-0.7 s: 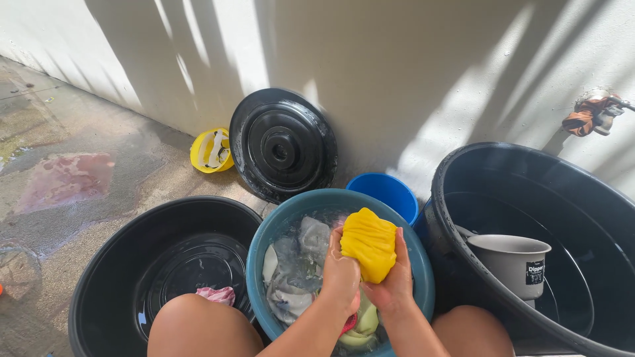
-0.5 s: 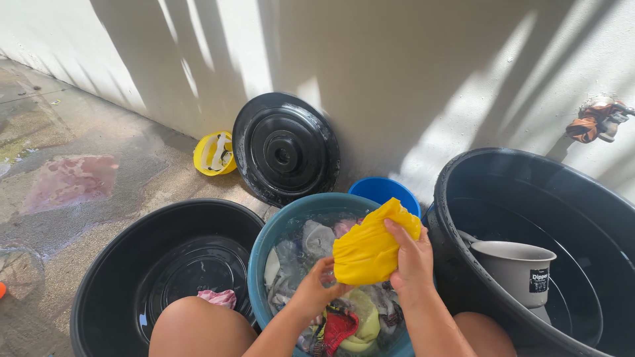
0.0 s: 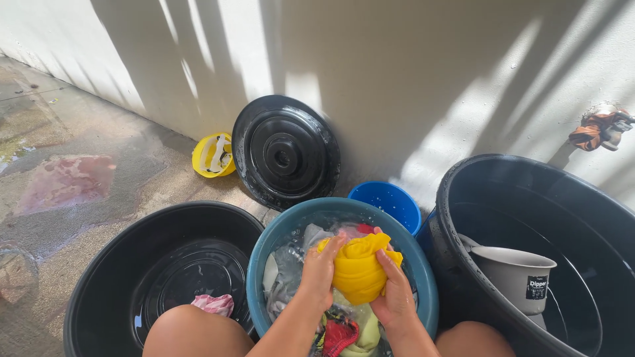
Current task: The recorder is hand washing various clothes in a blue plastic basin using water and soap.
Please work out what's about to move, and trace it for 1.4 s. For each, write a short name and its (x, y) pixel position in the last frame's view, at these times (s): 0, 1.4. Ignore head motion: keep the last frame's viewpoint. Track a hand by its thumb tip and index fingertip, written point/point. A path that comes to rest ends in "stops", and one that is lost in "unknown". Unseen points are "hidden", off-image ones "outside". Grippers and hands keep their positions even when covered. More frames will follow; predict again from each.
yellow cloth: (361, 267) (356, 311)
left hand: (342, 237)/(347, 240) (396, 356)/(406, 351)
right hand: (382, 249)/(381, 231) (334, 313)/(327, 310)

